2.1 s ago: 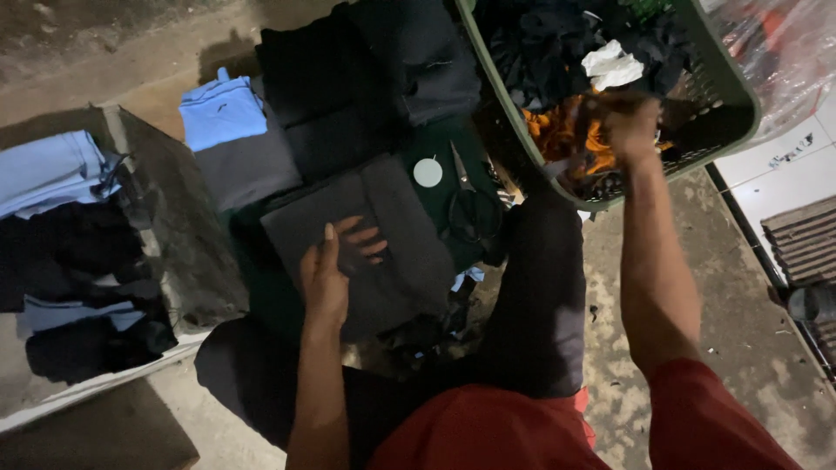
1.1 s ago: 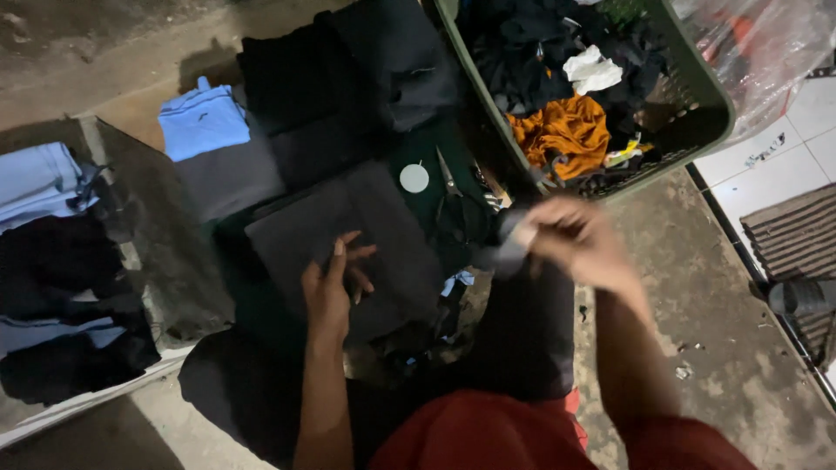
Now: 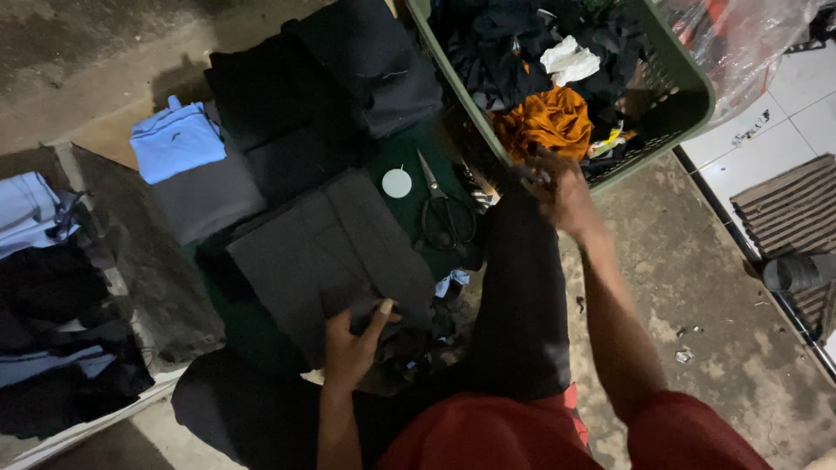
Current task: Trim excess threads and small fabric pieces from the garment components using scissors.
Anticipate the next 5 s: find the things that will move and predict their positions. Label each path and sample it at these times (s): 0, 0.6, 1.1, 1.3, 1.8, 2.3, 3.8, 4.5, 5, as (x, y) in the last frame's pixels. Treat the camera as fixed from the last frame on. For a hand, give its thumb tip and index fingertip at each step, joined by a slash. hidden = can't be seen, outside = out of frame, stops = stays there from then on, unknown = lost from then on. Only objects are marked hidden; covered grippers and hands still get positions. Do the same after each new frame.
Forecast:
short dark gray fabric strip: (366, 317) (366, 312) (397, 256) (401, 260) (368, 263) (321, 263) (302, 366) (343, 372) (363, 349)
long dark gray fabric strip: (529, 175) (516, 165) (457, 218) (436, 229) (416, 239) (406, 231) hidden hidden hidden
left hand: (389, 305)/(394, 310) (385, 308)/(392, 302) (448, 263)/(419, 216) (433, 249)/(427, 249) (364, 230)/(385, 257) (310, 238)/(337, 249) (318, 367)/(296, 341) (332, 335)/(371, 342) (367, 315)/(396, 317)
right hand: (545, 203)/(537, 172) (519, 164)/(517, 163) (471, 200)/(466, 208) (446, 223)/(445, 229) (455, 242)/(450, 234) (492, 204)/(488, 210) (459, 233)/(466, 246) (516, 128)/(516, 114) (534, 40)/(536, 59)

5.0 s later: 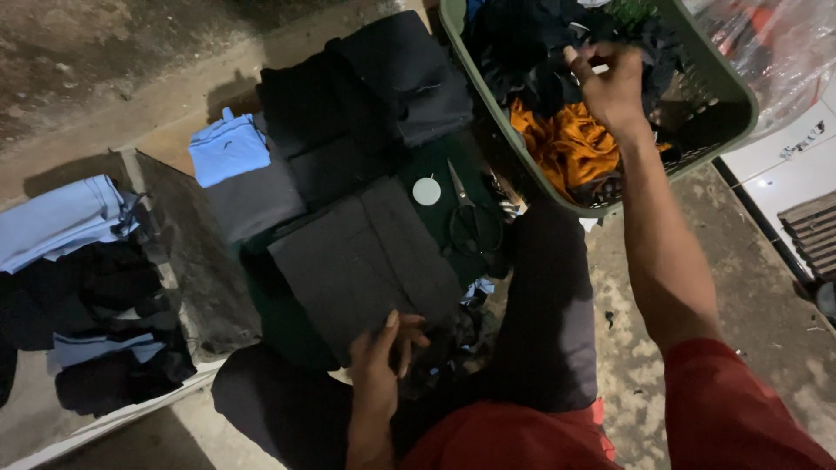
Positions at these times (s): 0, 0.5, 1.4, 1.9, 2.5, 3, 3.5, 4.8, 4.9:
short dark gray fabric strip: (389, 347) (462, 241) (540, 144) (525, 189) (427, 72) (253, 71) (268, 85) (381, 239) (332, 237)
long dark gray fabric strip: hidden (591, 47) (685, 113) (643, 92) (513, 132) (445, 130) (487, 185) (461, 241) (429, 247)
left hand: (394, 314)/(422, 319) (491, 244)/(491, 214) (576, 191)/(569, 167) (554, 200)/(544, 215) (479, 65)/(502, 47) (295, 67)/(318, 96) (307, 75)/(312, 118) (437, 239)/(420, 270) (378, 233)/(375, 261)
right hand: (568, 49)/(570, 67) (637, 39)/(616, 53) (785, 127)/(783, 137) (784, 62)/(773, 59) (523, 199)/(525, 182) (588, 206)/(586, 209) (714, 362)/(694, 353) (459, 252)/(470, 262) (456, 262)/(469, 270)

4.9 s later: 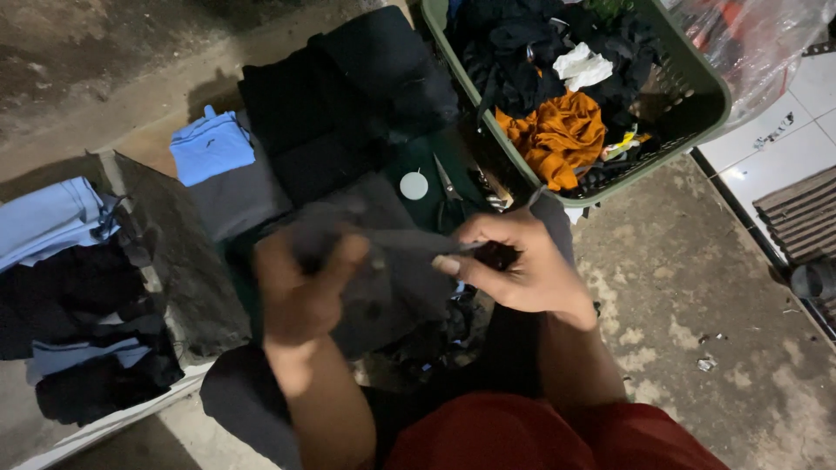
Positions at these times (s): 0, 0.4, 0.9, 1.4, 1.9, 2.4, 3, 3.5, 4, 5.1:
short dark gray fabric strip: (313, 235) (232, 247) (112, 265) (145, 270) (300, 256) (245, 279) (153, 318) (354, 261) (262, 292) (300, 271)
long dark gray fabric strip: (411, 242) (262, 267) (325, 200) (353, 213) (384, 239) (451, 232) (312, 256) (390, 251) (357, 261) (390, 157)
left hand: (360, 230)/(358, 258) (181, 334)/outside (118, 239)/(158, 235) (149, 246)/(183, 253) (336, 240)/(335, 250) (391, 284)/(371, 281) (226, 281)/(147, 298) (330, 274)/(328, 262) (324, 283)/(306, 253) (327, 252)/(341, 280)
right hand: (439, 256)/(452, 263) (496, 238)/(498, 246) (552, 185)/(563, 218) (600, 168)/(588, 196) (451, 202)/(461, 238) (315, 304)/(323, 294) (478, 235)/(479, 238) (398, 253)/(393, 212) (400, 245)/(374, 227) (437, 78)/(410, 94)

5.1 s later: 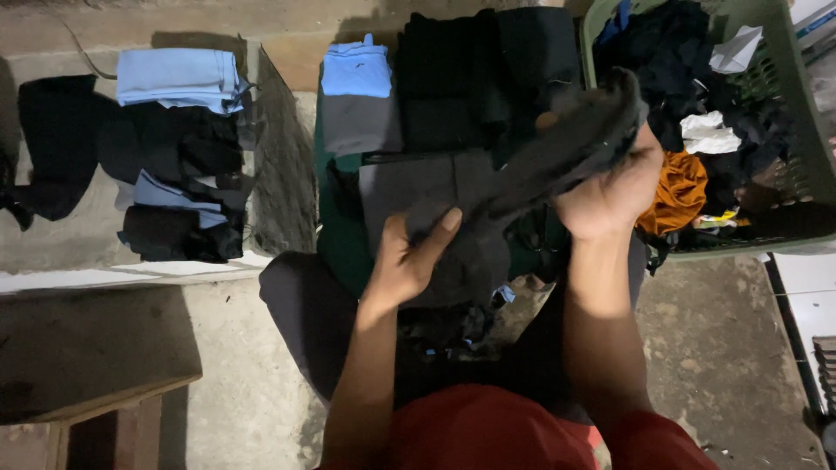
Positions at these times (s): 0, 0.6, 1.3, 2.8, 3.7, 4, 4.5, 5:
short dark gray fabric strip: (421, 225) (414, 227) (392, 237) (366, 246) (402, 211) (429, 236) (439, 277) (465, 257)
long dark gray fabric strip: (555, 157) (572, 191) (567, 219) (569, 263) hidden hidden hidden hidden
left hand: (453, 218)/(452, 248) (465, 230)/(468, 216) (439, 234)/(445, 213) (406, 224)/(406, 215) (366, 188)/(421, 134) (408, 192)/(455, 153) (437, 214)/(462, 193) (446, 246)/(451, 249)
right hand: (633, 104)/(605, 108) (669, 122)/(649, 158) (625, 171)/(601, 198) (605, 216)/(597, 216) (465, 348)/(442, 324) (450, 295)/(450, 284) (455, 317)/(459, 310) (490, 265)/(492, 262)

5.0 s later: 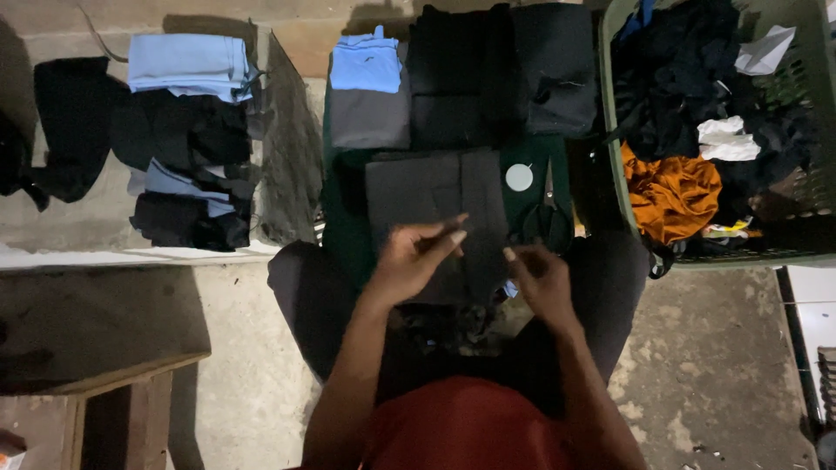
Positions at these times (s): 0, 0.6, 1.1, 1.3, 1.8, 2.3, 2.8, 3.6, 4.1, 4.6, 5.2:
short dark gray fabric strip: (477, 248) (479, 267) (523, 263) (499, 227) (469, 209) (467, 210) (469, 208) (489, 228) (500, 226) (496, 181) (485, 192)
left hand: (458, 238)/(463, 241) (485, 255)/(488, 268) (493, 313)/(495, 311) (486, 300)/(475, 296) (473, 281)/(469, 285) (478, 291)/(459, 285) (471, 302)/(468, 298) (485, 307)/(476, 298) (474, 287)/(464, 275) (463, 223)/(515, 254) (454, 209)/(484, 242)
right hand: (501, 257)/(504, 254) (485, 249)/(488, 243) (562, 202)/(559, 202) (518, 146)/(518, 157) (469, 134)/(471, 137) (483, 215)/(490, 211) (456, 229)/(479, 223) (489, 212)/(501, 203) (514, 210)/(515, 187) (515, 123)/(512, 116) (496, 135)/(489, 123)

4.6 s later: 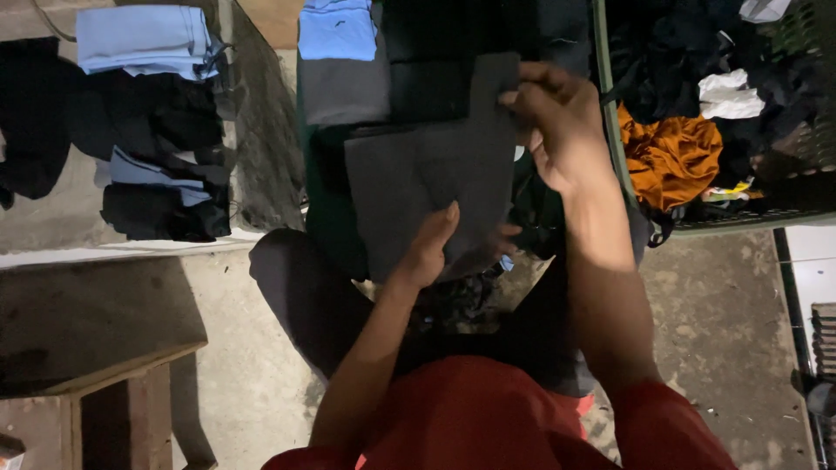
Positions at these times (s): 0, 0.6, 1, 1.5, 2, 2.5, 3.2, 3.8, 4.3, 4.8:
short dark gray fabric strip: (489, 157) (478, 168) (459, 180) (464, 215) (462, 216) (431, 209) (437, 202) stops
left hand: (455, 204)/(512, 234) (445, 189)/(478, 221) (425, 190)/(493, 206) (460, 260)/(475, 288) (420, 291)/(426, 281) (357, 232)/(361, 214) (361, 237)/(364, 224) (358, 226)/(357, 220) (360, 229)/(350, 213) (391, 245)/(382, 216)
right hand: (507, 91)/(503, 83) (487, 105)/(479, 92) (458, 117)/(456, 103) (453, 160)/(458, 137) (492, 165)/(511, 127) (498, 178)/(512, 156) (511, 146)/(514, 140) stops

